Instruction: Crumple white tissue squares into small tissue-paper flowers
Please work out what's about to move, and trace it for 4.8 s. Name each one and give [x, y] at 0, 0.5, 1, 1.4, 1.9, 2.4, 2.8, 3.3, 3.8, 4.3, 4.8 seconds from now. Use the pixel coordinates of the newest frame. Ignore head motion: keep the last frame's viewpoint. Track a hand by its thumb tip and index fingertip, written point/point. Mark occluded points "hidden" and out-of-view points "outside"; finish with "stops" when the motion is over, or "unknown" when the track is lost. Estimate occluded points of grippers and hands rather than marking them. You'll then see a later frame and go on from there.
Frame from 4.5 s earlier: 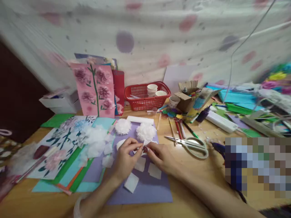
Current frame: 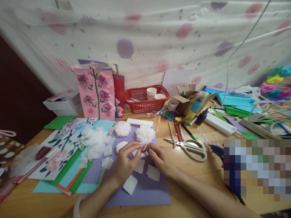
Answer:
left hand: [140, 149]/[146, 148] [141, 151]/[146, 148] [140, 148]/[145, 148] [142, 150]/[145, 148] [141, 149]/[144, 150] [141, 149]/[144, 150] [139, 149]/[142, 143] [141, 150]/[146, 148] [140, 151]/[144, 149] [138, 148]/[141, 149] [140, 150]/[144, 151]

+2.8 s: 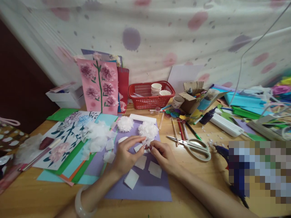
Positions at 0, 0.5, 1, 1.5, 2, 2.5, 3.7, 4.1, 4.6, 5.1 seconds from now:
left hand: [142, 145]/[146, 139] [145, 147]/[149, 145] [143, 148]/[148, 146] [141, 145]/[144, 145] [143, 146]/[148, 147] [145, 148]/[148, 150] [145, 148]/[148, 146] [139, 139]/[139, 138] [138, 140]/[139, 138] [145, 145]/[147, 145]
right hand: [150, 147]/[151, 154] [150, 147]/[151, 154] [150, 149]/[149, 155] [152, 151]/[151, 157] [152, 151]/[151, 156] [150, 149]/[153, 158] [151, 148]/[152, 155] [151, 148]/[150, 155] [155, 143]/[152, 148] [151, 144]/[151, 147]

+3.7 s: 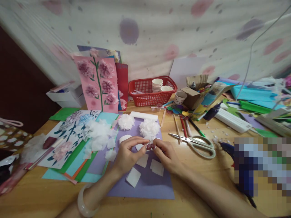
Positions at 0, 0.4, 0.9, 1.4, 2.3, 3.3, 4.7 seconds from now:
white tissue square: [150, 144] [146, 140] [146, 139] [148, 142] [152, 144] [149, 147] [150, 144]
left hand: [146, 146]/[150, 144] [140, 137]/[140, 137] [139, 139]/[140, 137] [147, 143]/[148, 143] [153, 143]/[149, 143] [150, 149]/[146, 150] [145, 146]/[149, 136]
right hand: [153, 146]/[154, 154] [153, 146]/[152, 153] [157, 141]/[153, 146] [152, 143]/[152, 145] [154, 143]/[154, 150] [151, 149]/[151, 152] [153, 144]/[152, 148]

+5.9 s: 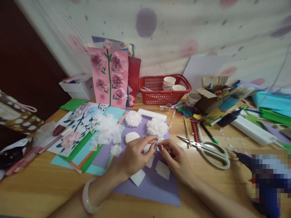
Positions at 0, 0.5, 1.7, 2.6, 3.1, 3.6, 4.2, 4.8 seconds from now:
white tissue square: [158, 142] [153, 139] [146, 142] [136, 144] [118, 135] hidden hidden hidden
white tissue square: hidden [162, 149] [162, 149] [162, 149] [164, 148] [159, 143] [156, 144] [156, 144]
left hand: [152, 145]/[158, 138] [142, 133]/[142, 127] [148, 146]/[149, 145] [143, 145]/[146, 145] [121, 132]/[123, 123] [157, 143]/[156, 141] [154, 142]/[149, 144] [153, 143]/[157, 140]
right hand: [160, 146]/[157, 148] [163, 145]/[163, 149] [174, 135]/[168, 139] [172, 136]/[167, 141] [174, 138]/[164, 140] [169, 144]/[161, 134] [162, 141]/[160, 145] [162, 142]/[157, 142]

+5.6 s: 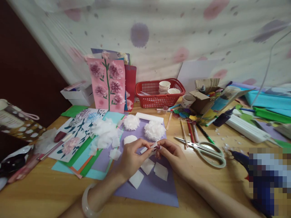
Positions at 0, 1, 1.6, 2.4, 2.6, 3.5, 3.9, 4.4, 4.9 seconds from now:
left hand: [152, 149]/[150, 151] [150, 148]/[156, 145] [141, 139]/[143, 140] [146, 142]/[149, 140] [140, 138]/[146, 137] [153, 149]/[150, 151] [153, 150]/[151, 152] [151, 147]/[157, 145] [151, 148]/[157, 145]

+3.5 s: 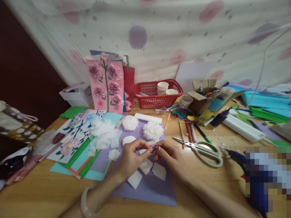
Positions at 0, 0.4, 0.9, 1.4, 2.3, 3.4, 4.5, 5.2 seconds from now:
left hand: [151, 149]/[149, 151] [151, 150]/[149, 152] [149, 147]/[155, 145] [149, 148]/[155, 145] [141, 140]/[142, 141] [153, 151]/[150, 152] [151, 148]/[156, 145] [150, 147]/[154, 144]

